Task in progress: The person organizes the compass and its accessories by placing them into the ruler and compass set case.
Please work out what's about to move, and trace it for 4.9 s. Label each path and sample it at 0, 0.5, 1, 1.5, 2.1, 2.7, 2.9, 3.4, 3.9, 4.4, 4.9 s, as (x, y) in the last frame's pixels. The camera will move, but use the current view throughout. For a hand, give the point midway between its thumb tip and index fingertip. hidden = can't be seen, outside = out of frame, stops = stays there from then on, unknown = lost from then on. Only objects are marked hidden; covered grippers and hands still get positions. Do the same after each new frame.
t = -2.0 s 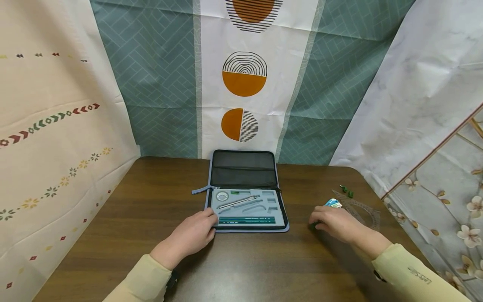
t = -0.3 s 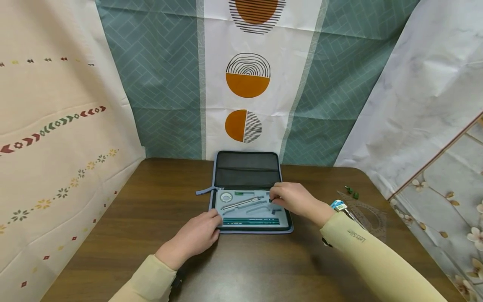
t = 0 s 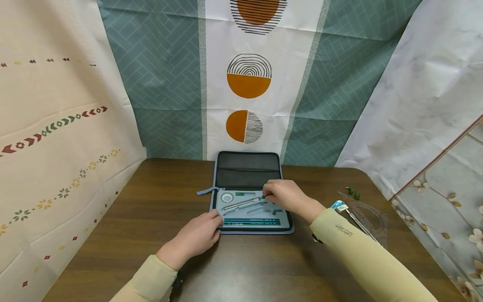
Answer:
small green compass accessory: (264, 197) (256, 195) (249, 194) stops
right hand: (264, 199) (255, 195) (248, 195) (246, 196) (246, 197) (247, 197) (248, 196) (257, 193) (276, 193) (294, 196) (314, 202)

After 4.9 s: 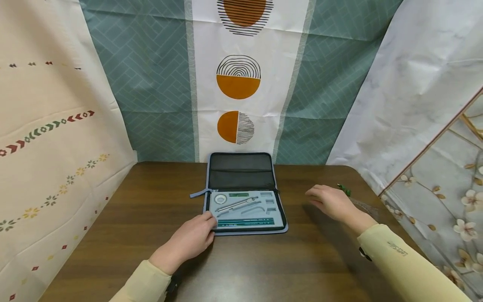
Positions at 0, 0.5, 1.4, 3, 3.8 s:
right hand: (307, 200) (323, 203) (343, 214) (347, 221) (335, 214)

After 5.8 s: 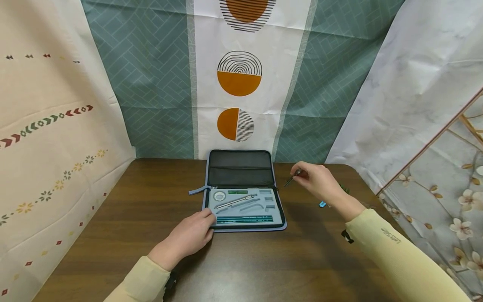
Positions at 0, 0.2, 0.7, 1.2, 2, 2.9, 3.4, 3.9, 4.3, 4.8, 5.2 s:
silver metal compass: (292, 177) (283, 179) (252, 191) (241, 197) (238, 200) (237, 204) stops
right hand: (291, 177) (285, 179) (261, 186) (249, 193) (244, 199) (243, 204) (243, 204) (243, 206) (243, 206) (253, 202) (269, 199)

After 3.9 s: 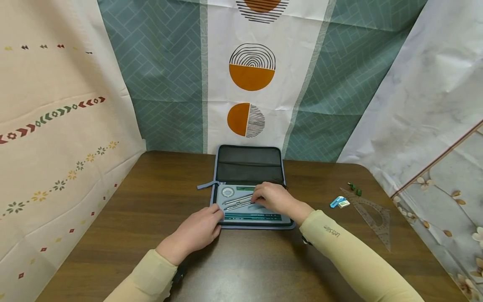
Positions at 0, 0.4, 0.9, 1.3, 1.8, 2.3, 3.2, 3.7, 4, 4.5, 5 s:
right hand: (252, 203) (252, 203) (262, 200) (279, 198) (302, 197) (319, 199) (334, 206) (334, 207) (333, 207) (333, 206) (330, 205)

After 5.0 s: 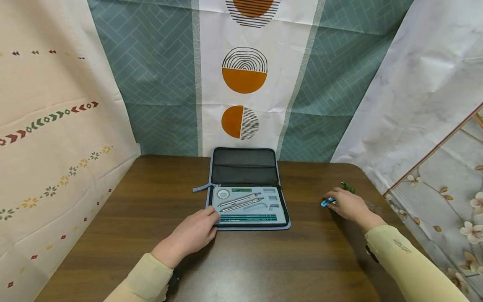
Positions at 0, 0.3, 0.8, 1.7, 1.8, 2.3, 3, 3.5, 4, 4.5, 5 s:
blue pencil lead case: (327, 202) (325, 202) (318, 203) (308, 198) (305, 197) (287, 197) (261, 204) (253, 207) stops
right hand: (324, 204) (323, 204) (318, 205) (309, 200) (306, 199) (287, 199) (263, 205) (254, 207) stops

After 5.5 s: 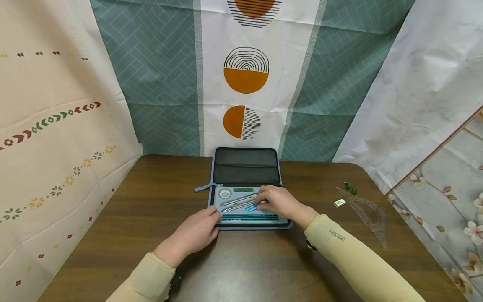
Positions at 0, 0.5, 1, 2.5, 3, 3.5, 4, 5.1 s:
right hand: (253, 208) (253, 208) (253, 209) (304, 203) (320, 204) (332, 207) (338, 207) (336, 207)

